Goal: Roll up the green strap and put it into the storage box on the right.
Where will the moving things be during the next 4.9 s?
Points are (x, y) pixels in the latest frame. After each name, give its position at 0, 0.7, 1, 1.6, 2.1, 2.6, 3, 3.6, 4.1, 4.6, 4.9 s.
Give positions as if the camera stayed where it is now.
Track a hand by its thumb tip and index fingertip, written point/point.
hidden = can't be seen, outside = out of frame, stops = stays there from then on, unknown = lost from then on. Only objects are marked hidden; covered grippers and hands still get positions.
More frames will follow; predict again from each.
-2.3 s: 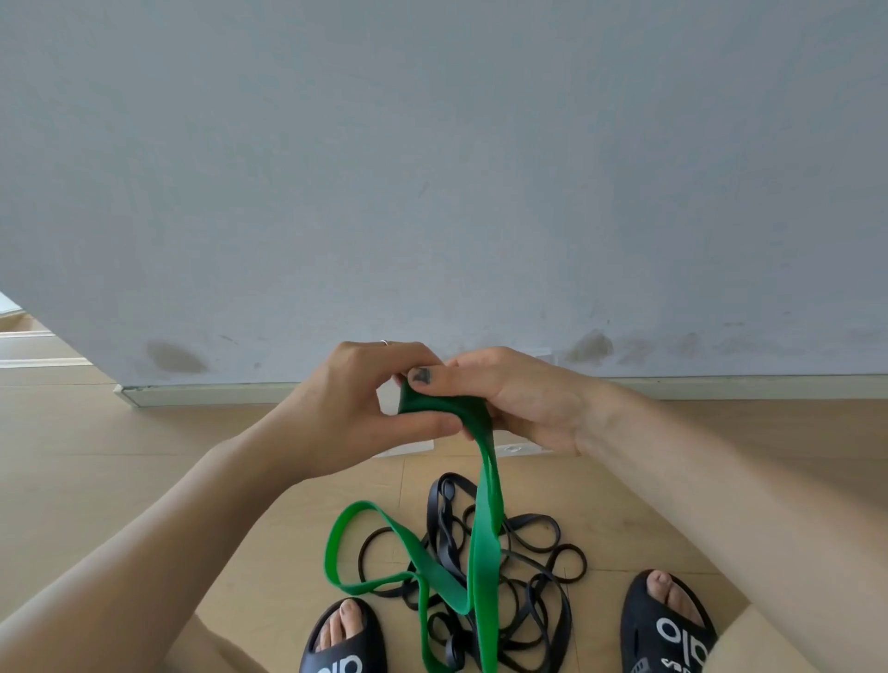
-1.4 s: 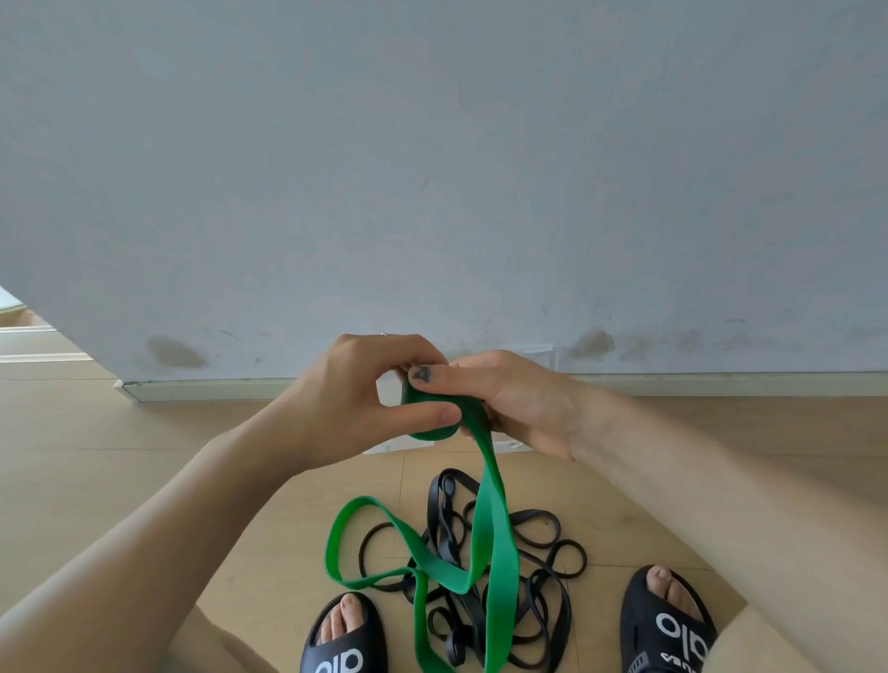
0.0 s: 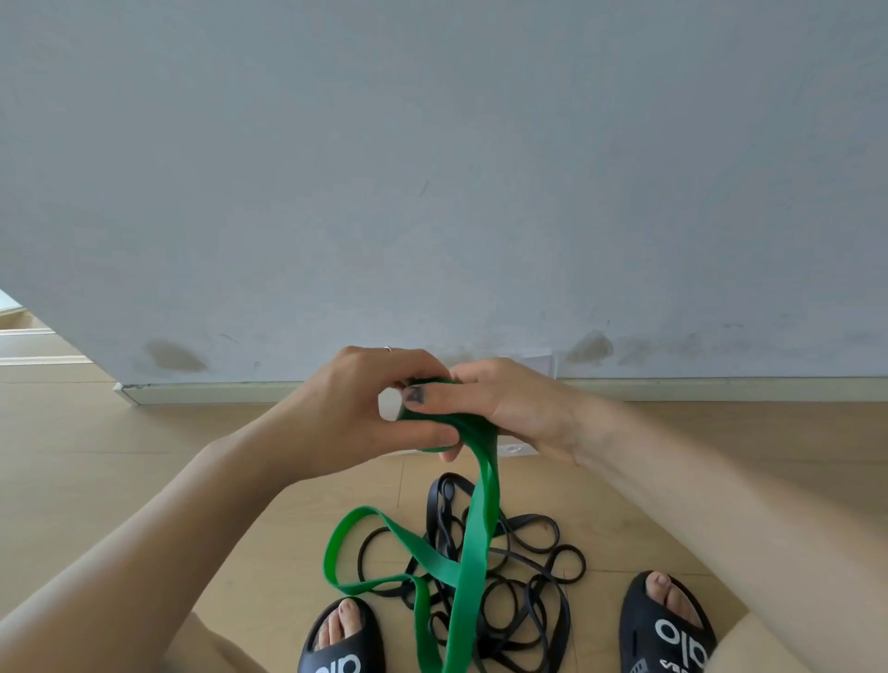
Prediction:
green strap: (465, 427) (455, 414) (455, 419) (424, 402) (411, 391) (410, 380) (413, 389) (423, 393) (428, 396) (410, 393) (414, 394)
left hand: (455, 435)/(454, 404) (442, 407)/(445, 384) (445, 421)/(444, 399) (415, 411)/(422, 394) (413, 379)/(419, 367) (405, 356)/(419, 348) (413, 373)/(422, 359) (421, 408)/(419, 371) (435, 390)/(434, 376) (414, 398)/(420, 387) (417, 381)/(428, 372)
right hand: (404, 401)/(423, 419) (429, 386)/(412, 410) (411, 380)/(415, 416) (435, 454)/(445, 426) (468, 400)/(475, 403) (445, 404)/(416, 390) (431, 364)/(415, 393) (427, 372)/(417, 401) (427, 372)/(425, 407) (421, 437)/(446, 418) (448, 419)/(463, 412)

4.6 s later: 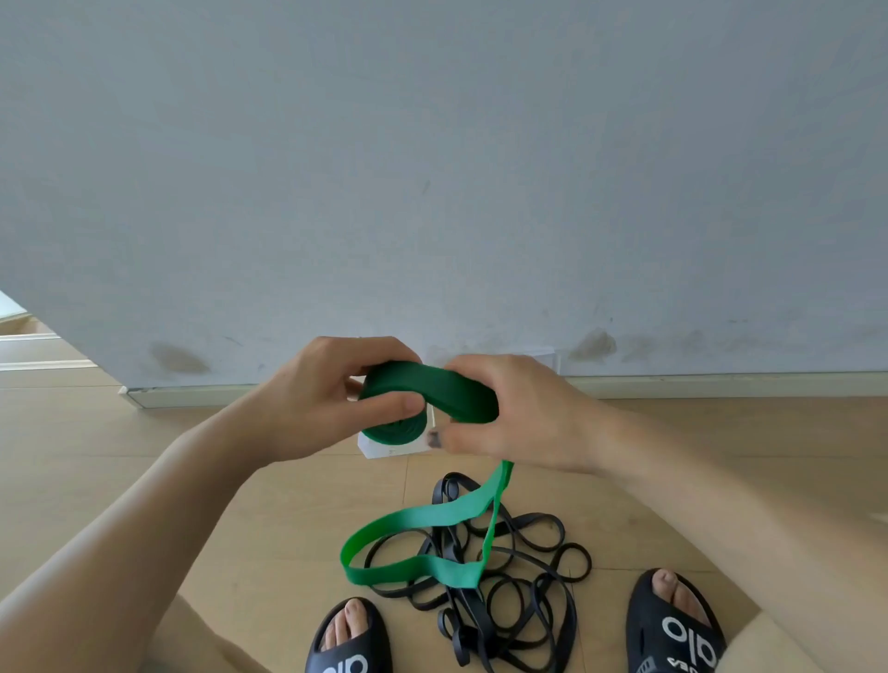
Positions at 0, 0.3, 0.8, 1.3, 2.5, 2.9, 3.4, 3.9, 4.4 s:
green strap: (413, 393) (418, 394) (417, 393) (428, 424) (407, 400) (423, 413) (425, 418) (402, 400) (402, 384)
left hand: (418, 398)/(423, 387) (421, 381)/(431, 372) (421, 371)/(433, 364) (448, 416)/(447, 396) (408, 365)/(419, 364) (414, 407)/(423, 382) (431, 426)/(438, 403) (405, 386)/(407, 383) (401, 349)/(416, 352)
right hand: (425, 437)/(450, 418) (452, 419)/(467, 411) (427, 354)/(402, 390) (425, 387)/(416, 421) (424, 397)/(410, 404) (410, 381)/(413, 419) (411, 398)/(416, 424) (423, 404)/(439, 379) (454, 400)/(465, 388)

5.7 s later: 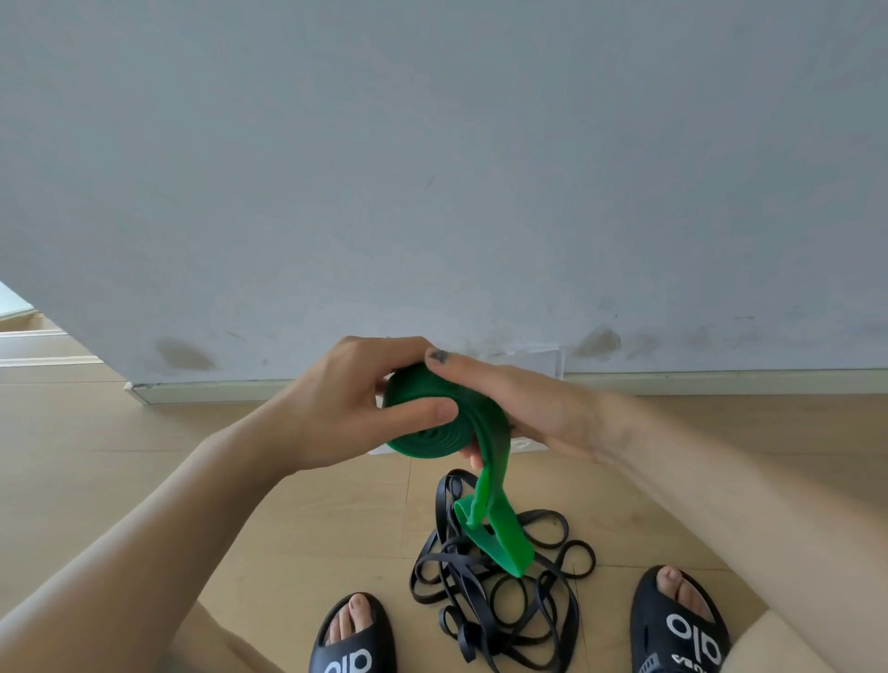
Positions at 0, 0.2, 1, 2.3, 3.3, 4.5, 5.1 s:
green strap: (436, 419) (428, 419) (405, 410) (435, 445) (398, 399) (436, 451) (432, 433)
left hand: (449, 399)/(449, 391) (441, 407)/(443, 390) (428, 382)/(425, 376) (459, 427)/(453, 409) (414, 359)/(422, 366) (460, 422)/(457, 410) (449, 415)/(449, 392)
right hand: (424, 359)/(423, 432) (421, 381)/(419, 424) (437, 420)/(448, 390) (422, 382)/(411, 433) (448, 427)/(469, 418) (420, 386)/(439, 442) (433, 388)/(423, 428)

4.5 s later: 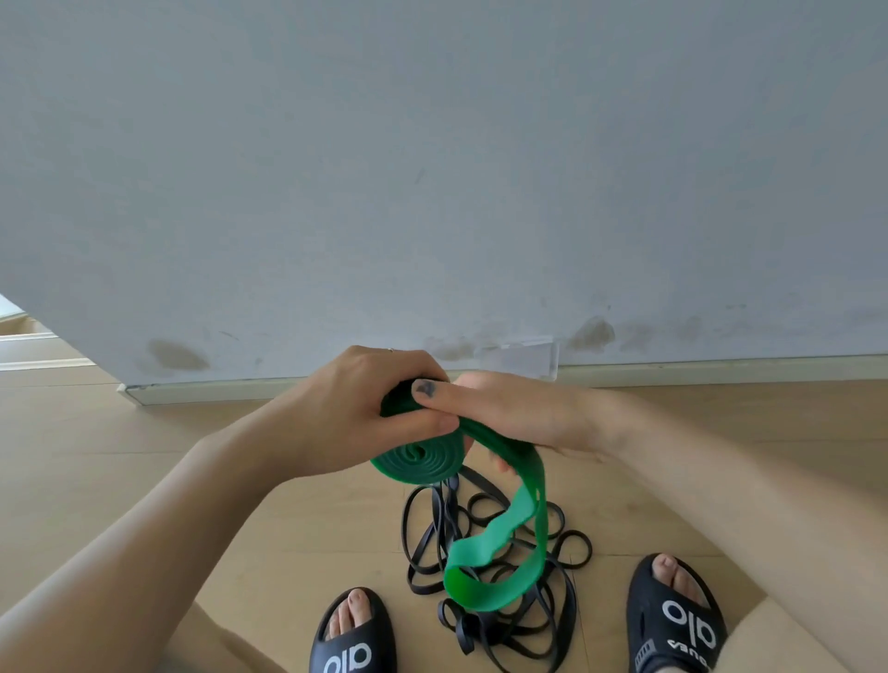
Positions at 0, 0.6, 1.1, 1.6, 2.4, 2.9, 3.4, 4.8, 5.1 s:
green strap: (427, 444) (422, 425) (426, 455) (431, 453) (420, 420) (402, 415) (417, 398) (410, 420) (414, 411)
left hand: (450, 414)/(447, 403) (439, 408)/(439, 384) (455, 434)/(444, 423) (457, 427)/(449, 417) (436, 398)/(433, 384) (413, 380)/(418, 376) (421, 356)/(430, 350) (428, 376)/(427, 385) (422, 354)/(429, 367)
right hand: (409, 379)/(431, 435) (423, 381)/(414, 421) (399, 401)/(420, 450) (410, 390)/(408, 441) (437, 366)/(411, 412) (454, 365)/(467, 379) (451, 357)/(428, 392) (478, 405)/(494, 387) (451, 358)/(432, 408)

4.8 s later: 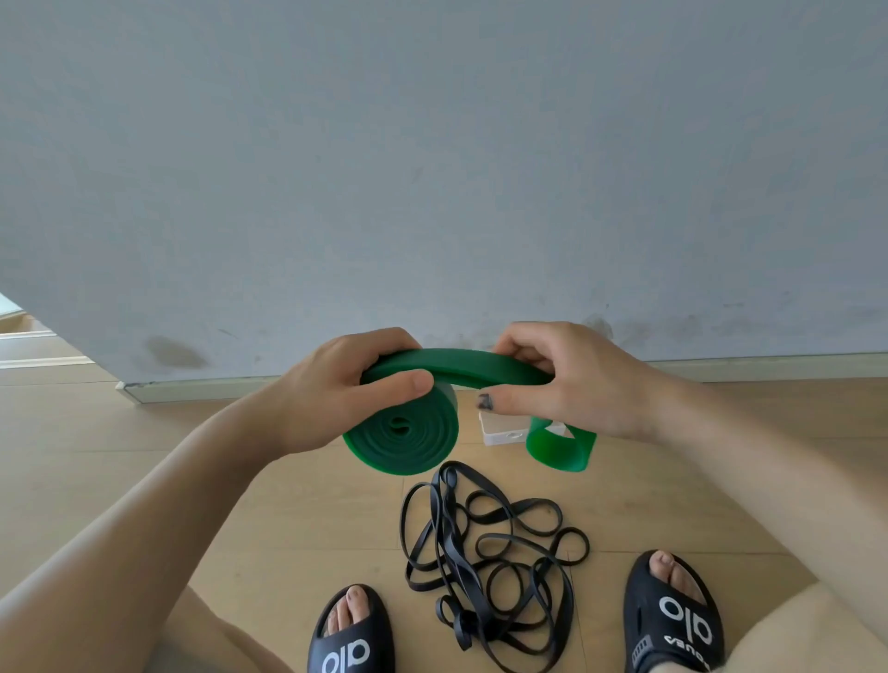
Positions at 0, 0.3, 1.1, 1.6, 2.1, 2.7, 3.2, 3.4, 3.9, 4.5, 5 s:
green strap: (408, 416) (412, 408) (441, 445) (404, 407) (425, 435) (402, 410) (413, 345) (431, 332) (510, 325) (514, 396) (511, 404)
left hand: (426, 373)/(425, 382) (420, 351)/(427, 364) (462, 420)/(453, 405) (419, 358)/(419, 365) (451, 397)/(443, 374) (417, 354)/(419, 360) (401, 277)/(427, 308) (415, 269)/(441, 298) (491, 290)/(490, 312) (518, 400)/(496, 389) (507, 414)/(491, 399)
right hand: (476, 402)/(492, 384) (449, 355)/(430, 405) (422, 377)/(451, 445) (453, 369)/(465, 387) (426, 384)/(412, 429) (442, 347)/(416, 416) (451, 332)/(445, 326) (473, 297)/(478, 290) (532, 283)/(537, 304) (533, 382)/(530, 393) (523, 386)/(528, 402)

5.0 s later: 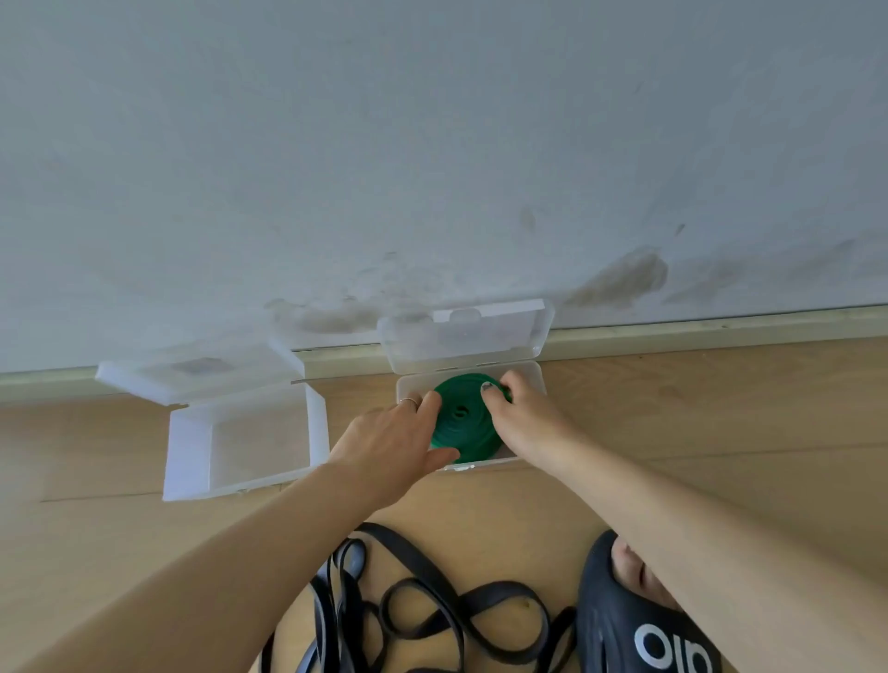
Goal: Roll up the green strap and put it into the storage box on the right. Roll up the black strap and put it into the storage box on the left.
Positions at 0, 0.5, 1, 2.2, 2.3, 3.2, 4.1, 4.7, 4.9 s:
black strap: (423, 613) (423, 613) (423, 613) (423, 613) (423, 613) (409, 662) outside outside outside
left hand: (457, 442)/(428, 405) (461, 441)/(428, 401) (469, 444)/(435, 400) (441, 396)/(429, 374) (434, 380)/(421, 352) (405, 545)/(410, 514) unknown
right hand: (486, 381)/(496, 405) (477, 390)/(487, 401) (481, 417)/(509, 402) (506, 392)/(501, 384) (505, 374)/(500, 321) (444, 601)/(451, 578) unknown

